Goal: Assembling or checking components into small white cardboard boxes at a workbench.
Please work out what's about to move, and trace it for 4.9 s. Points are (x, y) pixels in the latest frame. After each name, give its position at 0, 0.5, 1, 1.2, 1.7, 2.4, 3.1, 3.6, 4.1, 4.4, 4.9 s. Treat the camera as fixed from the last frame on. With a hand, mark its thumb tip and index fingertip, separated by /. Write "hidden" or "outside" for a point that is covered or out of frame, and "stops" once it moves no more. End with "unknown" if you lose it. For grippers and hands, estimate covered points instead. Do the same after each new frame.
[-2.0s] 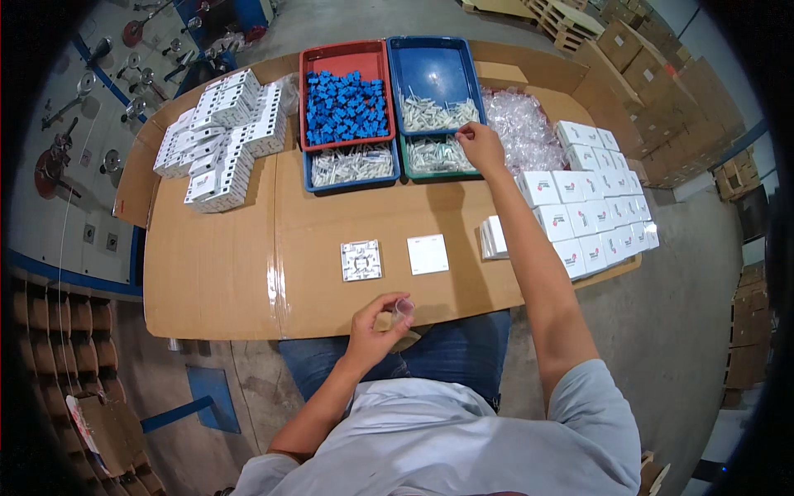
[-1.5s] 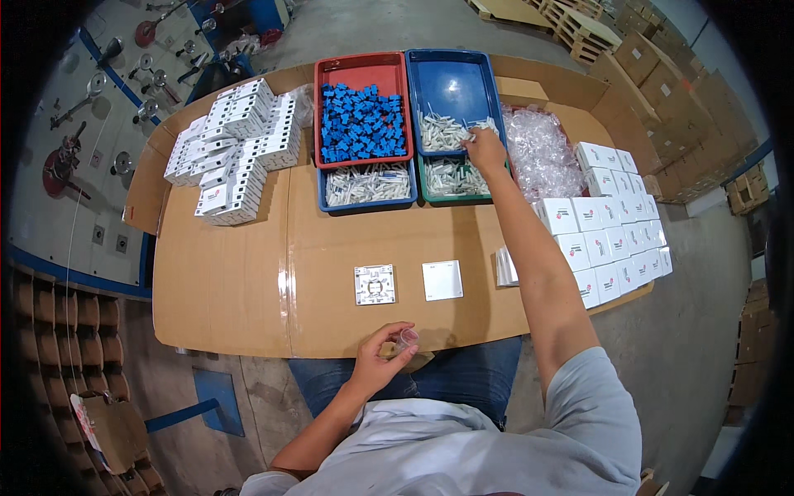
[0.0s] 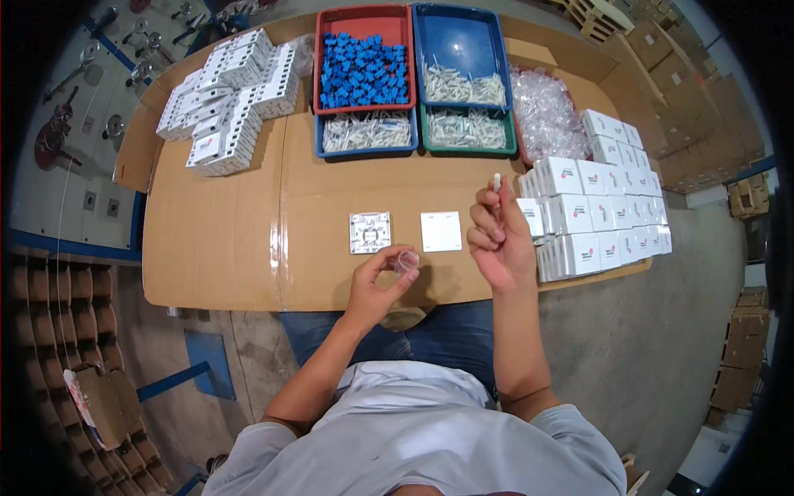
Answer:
small clear plastic zip bag: (406, 262) (386, 262) (385, 264) (388, 264) (391, 264) (393, 263) (392, 267) stops
white plastic wall plug: (496, 182) (469, 209) (443, 238) (439, 243) (435, 251) (429, 253) (447, 221) (406, 251) (398, 273) (393, 279) (391, 280)
left hand: (414, 274)/(410, 250) (392, 270)/(388, 249) (396, 272)/(389, 248) (398, 273)/(392, 249) (402, 273)/(394, 248) (403, 272)/(396, 246) (402, 277)/(396, 250) (407, 280)/(395, 246) (406, 282)/(399, 251) (405, 282)/(400, 253) (390, 264)/(400, 254)
right hand: (510, 180)/(494, 183) (482, 210)/(462, 209) (462, 237)/(450, 213) (455, 244)/(447, 218) (441, 266)/(442, 240) (423, 265)/(424, 243) (460, 223)/(446, 213) (411, 255)/(413, 240) (405, 262)/(408, 253) (402, 265)/(402, 256) (399, 267)/(395, 259)

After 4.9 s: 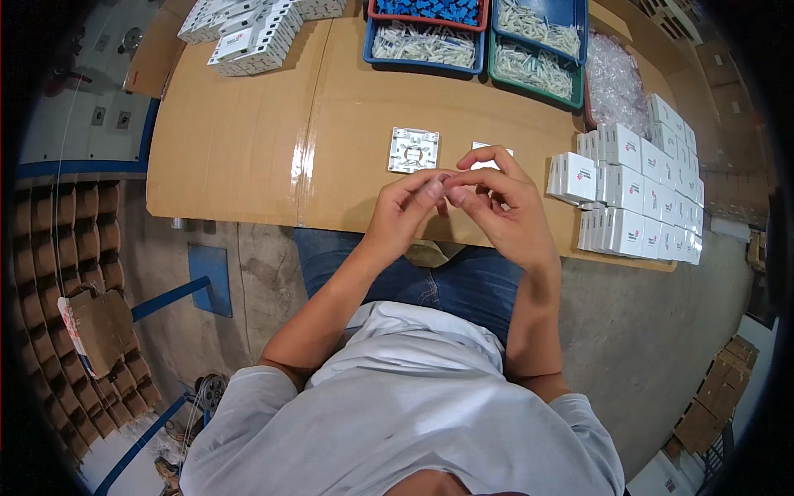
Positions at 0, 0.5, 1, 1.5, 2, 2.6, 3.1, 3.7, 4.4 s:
small clear plastic zip bag: (440, 192) (438, 198) (431, 194) (422, 197) (429, 202) (430, 198) (429, 199) (441, 195) (445, 204)
white plastic wall plug: (438, 206) (435, 207) (429, 203) (421, 205) (426, 207) (429, 203) (428, 204) (439, 203) (442, 210)
silver metal screw: hidden hidden hidden hidden hidden hidden (535, 67) (515, 141) (515, 164)
left hand: (443, 188)/(454, 179) (424, 166)/(459, 198) (419, 166)/(458, 187) (409, 173)/(444, 188) (416, 176)/(449, 191) (419, 174)/(451, 191) (417, 175)/(449, 190) (429, 169)/(465, 187) (432, 179)/(470, 197)
right hand: (456, 193)/(452, 182) (458, 189)/(459, 180) (467, 168)/(468, 161) (512, 82)/(515, 83) (513, 65)/(510, 62) (517, 72)/(516, 67) (524, 70)/(526, 63) (523, 153)/(514, 126) (526, 174)/(517, 151)

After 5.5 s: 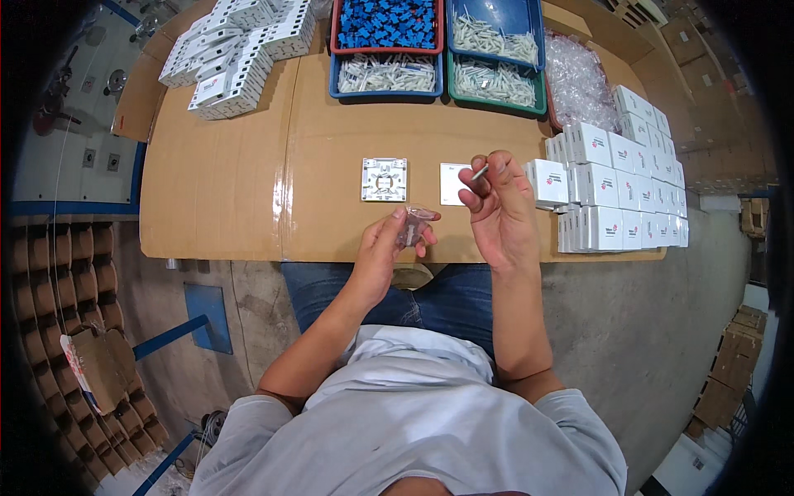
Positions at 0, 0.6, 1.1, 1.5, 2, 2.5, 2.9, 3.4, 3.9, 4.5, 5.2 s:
small clear plastic zip bag: (413, 227) (405, 221) (406, 220) (409, 219) (408, 220) (412, 220) (410, 215) (403, 220) (401, 217) (398, 213) (405, 211)
silver metal screw: (480, 172) (455, 174) (446, 175) (418, 203) hidden hidden hidden hidden hidden hidden hidden
white plastic wall plug: hidden hidden hidden hidden hidden hidden hidden hidden hidden (409, 93) (458, 163)
left hand: (397, 206)/(435, 216) (389, 200)/(429, 209) (388, 199)/(429, 207) (391, 198)/(431, 208) (390, 195)/(428, 206) (394, 198)/(428, 205) (391, 197)/(426, 203) (384, 205)/(418, 211) unknown
right hand: (501, 161)/(488, 162) (466, 182)/(462, 160) (452, 179)/(449, 163) (426, 197)/(429, 188) (420, 199)/(413, 203) (421, 196)/(420, 200) (420, 187)/(415, 187) (418, 86)/(418, 81) (412, 76)/(408, 75) (412, 101)/(411, 94) (471, 171)/(459, 155)

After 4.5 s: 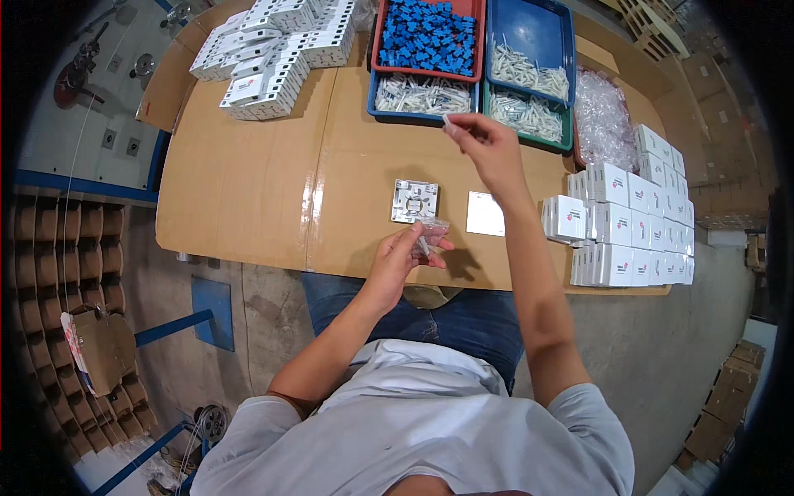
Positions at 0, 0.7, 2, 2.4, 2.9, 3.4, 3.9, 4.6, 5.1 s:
small clear plastic zip bag: (428, 238) (436, 237) (437, 237) (442, 236) (444, 237) (444, 233) (441, 234) (435, 238) (442, 234)
white plastic wall plug: (448, 122) (496, 201) (436, 222) (442, 239) hidden hidden hidden hidden hidden
left hand: (415, 224)/(443, 230) (421, 222)/(452, 231) (418, 219)/(450, 227) (417, 216)/(454, 223) (431, 226)/(455, 228) stops
right hand: (451, 130)/(449, 123) (508, 210)/(497, 193) (447, 223)/(447, 219) (452, 231)/(450, 226) (451, 223)/(451, 215) (452, 215)/(455, 207) (532, 94)/(533, 93) (529, 63)/(526, 63) (534, 68)/(537, 67)

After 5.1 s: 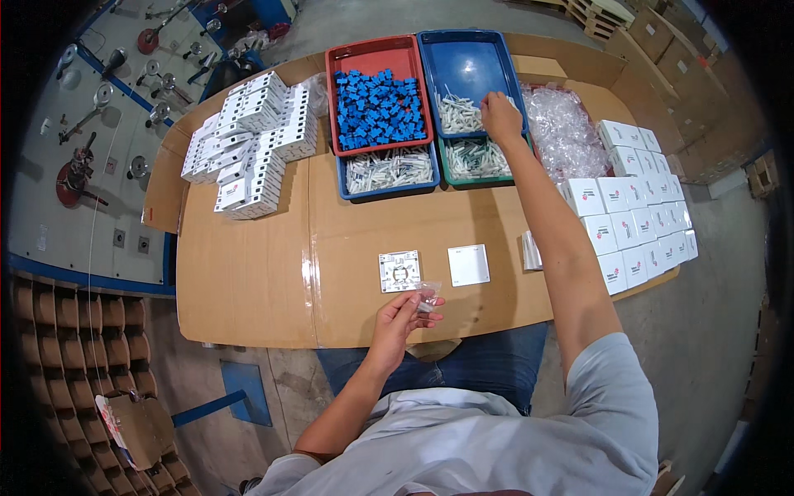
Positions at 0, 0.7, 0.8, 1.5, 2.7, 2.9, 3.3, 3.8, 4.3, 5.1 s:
small clear plastic zip bag: (427, 296) (434, 291) (435, 293) (433, 299) (436, 296) (434, 297) (429, 294) (433, 308) (437, 310) (430, 306)
silver metal screw: hidden (484, 236) (484, 242) (446, 272) hidden hidden hidden hidden hidden hidden
left hand: (414, 296)/(431, 292) (420, 289)/(438, 282) (421, 291)/(439, 283) (418, 298)/(440, 288) (417, 296)/(441, 292) (417, 296)/(436, 290) (414, 295)/(429, 287) (418, 308)/(433, 304) (424, 310)/(437, 308) (417, 304)/(432, 301)
right hand: (484, 106)/(487, 103) (491, 236)/(478, 219) (490, 243)/(477, 225) (453, 273)/(454, 262) (442, 283)/(440, 278) (439, 281)/(437, 275) (445, 256)/(443, 250) (511, 163)/(508, 156) (504, 157)/(501, 152) (518, 190)/(522, 182)

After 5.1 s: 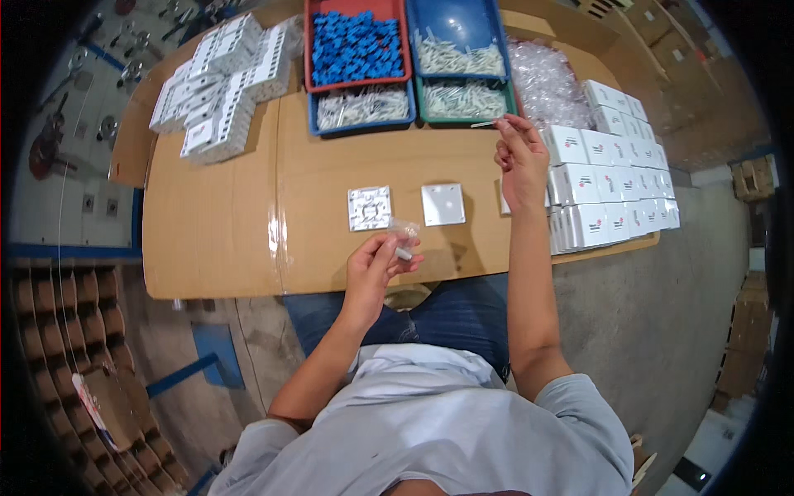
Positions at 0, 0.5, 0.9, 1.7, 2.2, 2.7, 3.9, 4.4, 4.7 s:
silver metal screw: (484, 124) (425, 206) (412, 216) hidden hidden hidden hidden hidden hidden
left hand: (390, 237)/(405, 236) (393, 234)/(406, 229) (400, 239)/(406, 229) (393, 235)/(401, 227) (389, 232)/(392, 224) (389, 233)/(392, 226) (395, 237)/(395, 231) (384, 229)/(384, 221) (387, 230)/(388, 222)
right hand: (502, 124)/(506, 118) (443, 198)/(448, 187) (426, 210)/(431, 194) (408, 232)/(412, 227) (410, 239)/(405, 227) (414, 233)/(413, 223) (414, 240)/(420, 233) (409, 233)/(406, 223) (412, 232)/(410, 226)

